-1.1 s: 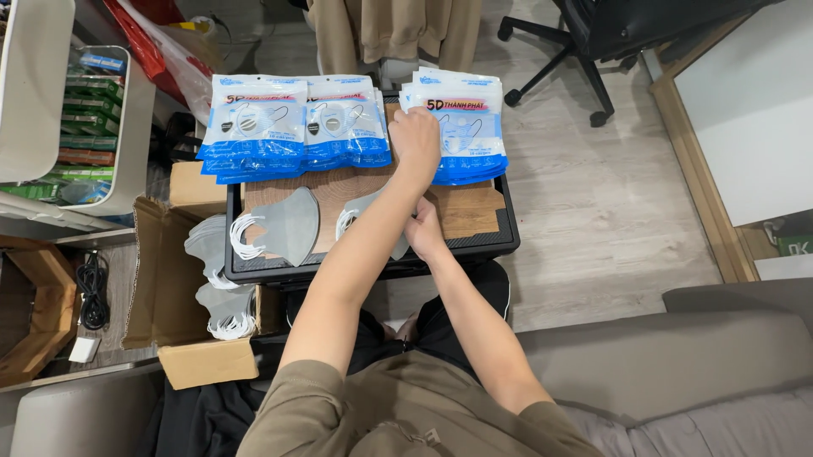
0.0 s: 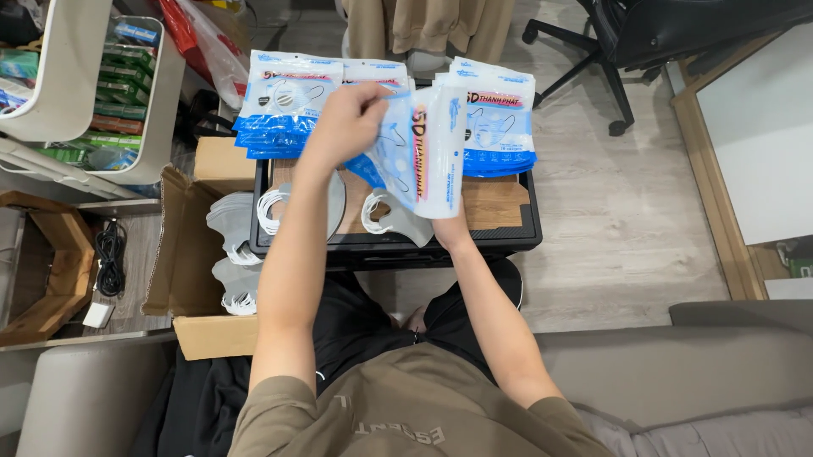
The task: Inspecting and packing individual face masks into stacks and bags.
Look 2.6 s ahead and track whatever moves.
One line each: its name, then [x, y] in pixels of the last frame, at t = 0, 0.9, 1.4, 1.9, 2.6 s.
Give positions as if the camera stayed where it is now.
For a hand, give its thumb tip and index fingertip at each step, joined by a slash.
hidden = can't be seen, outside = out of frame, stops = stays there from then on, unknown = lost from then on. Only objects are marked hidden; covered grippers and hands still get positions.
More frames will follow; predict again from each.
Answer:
blue and white plastic mask bag: [406, 150] [360, 206] [356, 211] [373, 210] [378, 215]
stack of grey face masks: [401, 220] [422, 214] [431, 223] [418, 232] [436, 240]
left hand: [380, 106]/[394, 102] [390, 231]/[396, 201] [387, 231]/[397, 228] [406, 237]/[399, 234] [407, 247]/[421, 203]
right hand: [417, 192]/[426, 174] [405, 216]/[411, 195] [442, 223]/[437, 206] [416, 240]/[418, 235] [423, 228]/[438, 241]

